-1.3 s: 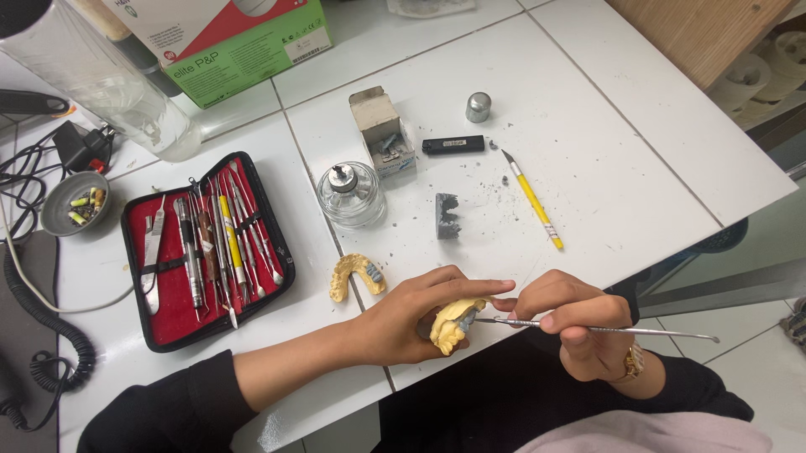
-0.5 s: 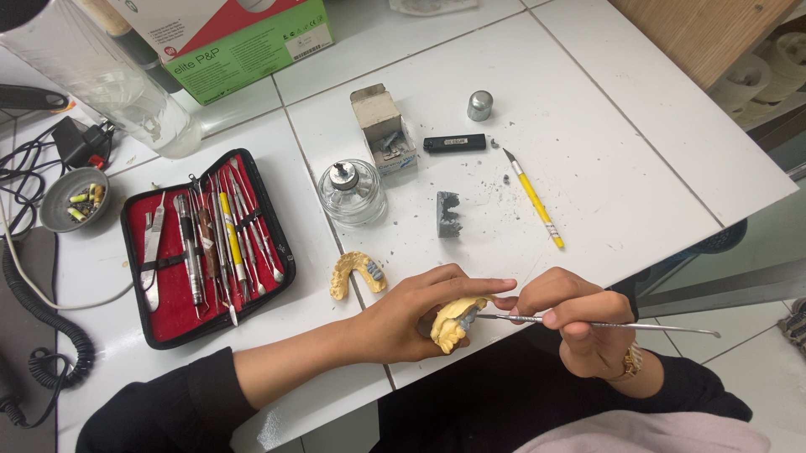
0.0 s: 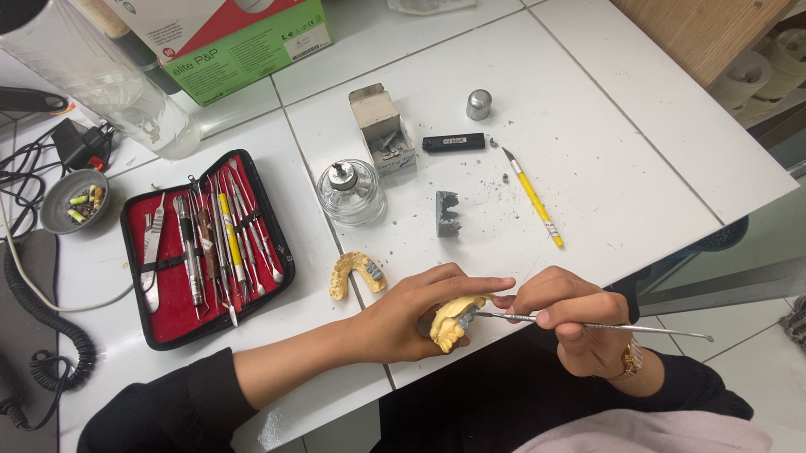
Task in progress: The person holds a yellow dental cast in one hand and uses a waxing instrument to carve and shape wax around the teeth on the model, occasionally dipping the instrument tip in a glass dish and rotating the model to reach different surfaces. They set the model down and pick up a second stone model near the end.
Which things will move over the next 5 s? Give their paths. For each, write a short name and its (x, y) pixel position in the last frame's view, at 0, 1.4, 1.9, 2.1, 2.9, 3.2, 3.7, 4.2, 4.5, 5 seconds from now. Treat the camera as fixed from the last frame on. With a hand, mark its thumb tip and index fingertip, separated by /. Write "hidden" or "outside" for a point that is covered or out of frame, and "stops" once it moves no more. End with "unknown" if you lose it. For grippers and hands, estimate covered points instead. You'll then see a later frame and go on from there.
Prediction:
large yellow dental cast: (453, 321) (519, 318) (517, 305) (514, 304) (518, 307) (520, 308) (522, 311) stops
metal waxing instrument: (591, 325) (683, 315) (649, 274) (644, 267) (604, 236) (495, 155) (474, 180) stops
left hand: (466, 348)/(508, 283) (523, 350)/(579, 278) (524, 343)/(565, 270) (521, 344)/(561, 271) (527, 347)/(563, 271) (529, 348)/(566, 276) (533, 346)/(568, 280) (532, 353)/(571, 286) stops
right hand: (570, 327)/(549, 314) (668, 318)/(639, 295) (660, 263)/(632, 253) (653, 259)/(625, 248) (582, 241)/(602, 215) (480, 163)/(488, 148) (464, 187)/(479, 180) (465, 193)/(478, 185) stops

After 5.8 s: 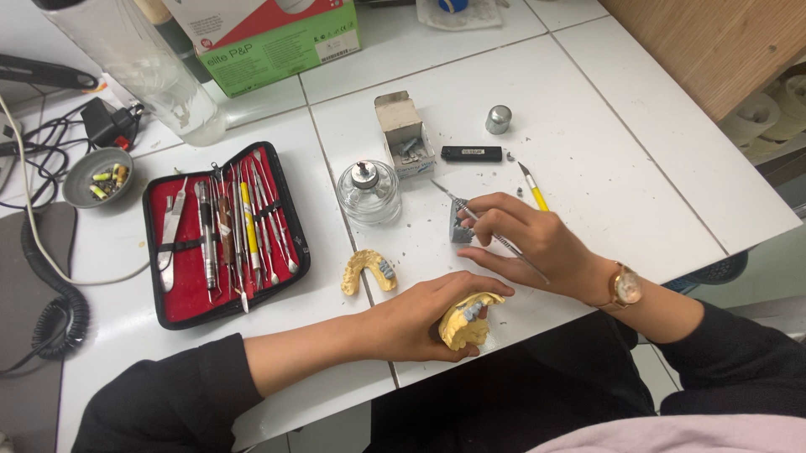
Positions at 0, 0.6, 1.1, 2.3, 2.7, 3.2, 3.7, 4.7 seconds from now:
large yellow dental cast: (466, 321) (468, 322) (468, 336) (468, 351) (468, 346) (468, 343) (467, 332) (464, 320)
metal waxing instrument: (491, 233) (476, 252) (541, 274) (516, 295) (514, 286) (512, 268) (510, 257) (430, 194)
curved blue-gray wax piece: (461, 223) (441, 228) (441, 246) (425, 250) (424, 247) (423, 231) (432, 229) (447, 235)
left hand: (474, 360)/(507, 293) (473, 359)/(503, 293) (477, 379)/(509, 309) (476, 394)/(500, 326) (480, 385)/(497, 312) (483, 382)/(494, 308) (483, 374)/(488, 296) (481, 355)/(490, 287)
right hand: (467, 255)/(481, 235) (470, 268)/(477, 257) (526, 281)/(528, 270) (510, 303)/(513, 293) (502, 296)/(502, 280) (498, 279)/(499, 264) (494, 269)/(495, 253) (425, 203)/(443, 204)

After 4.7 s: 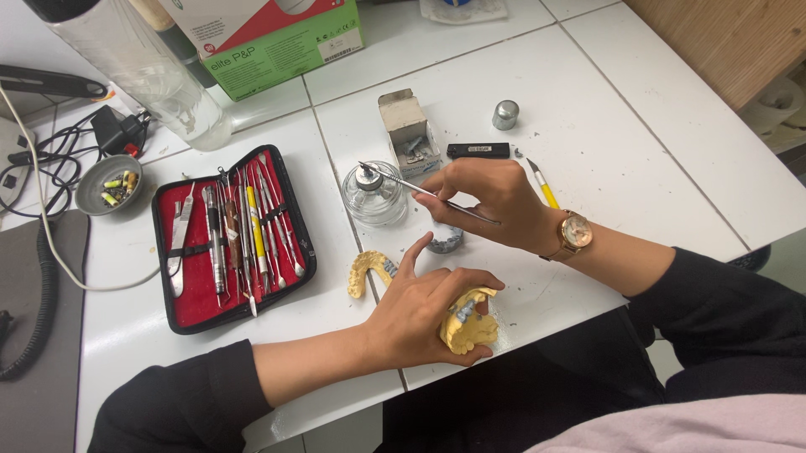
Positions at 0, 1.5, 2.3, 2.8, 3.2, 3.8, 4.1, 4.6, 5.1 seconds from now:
large yellow dental cast: (469, 321) (470, 323) (474, 344) (473, 346) (473, 346) (474, 344) (473, 337) (470, 331) (469, 326)
metal waxing instrument: (431, 194) (425, 192) (523, 246) (521, 294) (517, 299) (517, 295) (555, 282) (571, 290) (580, 285)
left hand: (487, 356)/(494, 287) (489, 360)/(497, 290) (488, 383)/(506, 314) (486, 383)/(506, 312) (485, 382)/(506, 311) (486, 381)/(505, 309) (496, 382)/(500, 299) (487, 363)/(506, 297) (490, 360)/(502, 292)
right hand: (426, 202)/(444, 203) (422, 212)/(441, 206) (515, 258)/(521, 244) (510, 301)/(524, 299) (509, 301)/(525, 305) (508, 304)/(525, 304) (555, 289)/(564, 268) (570, 300)/(553, 286) (591, 287)/(556, 291)

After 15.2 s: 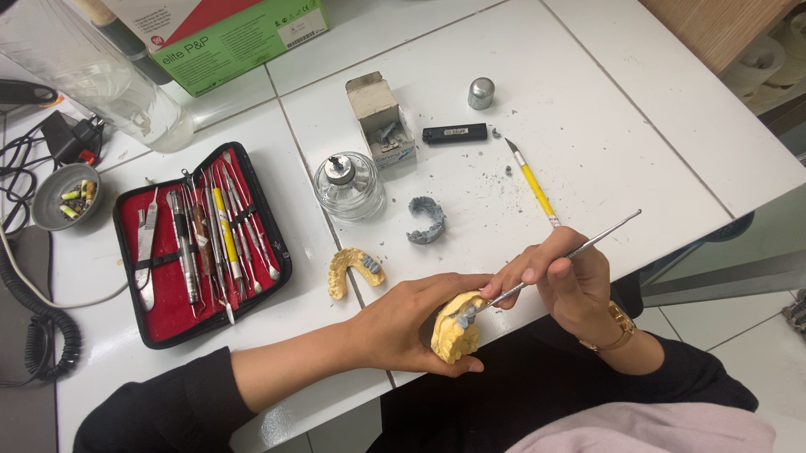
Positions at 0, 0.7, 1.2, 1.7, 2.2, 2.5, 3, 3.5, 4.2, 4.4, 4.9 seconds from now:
large yellow dental cast: (457, 326) (458, 322) (458, 322) (463, 313) (459, 323) (467, 363) (468, 372) (469, 371) (468, 367) stops
metal waxing instrument: (560, 262) (561, 257) (559, 260) (568, 245) (581, 221) (578, 223) (576, 225) stops
left hand: (474, 377)/(492, 286) (476, 371)/(490, 281) (475, 372)/(490, 282) (477, 374)/(493, 267) (479, 350)/(488, 285) (477, 382)/(485, 334) (481, 392)/(492, 347) (480, 390)/(491, 348) (476, 379)/(489, 342) stops
right hand: (565, 265)/(537, 275) (563, 261)/(535, 269) (561, 263)/(532, 269) (586, 243)/(552, 245) (597, 222)/(568, 216) (593, 222)/(562, 220) (589, 226)/(560, 224) stops

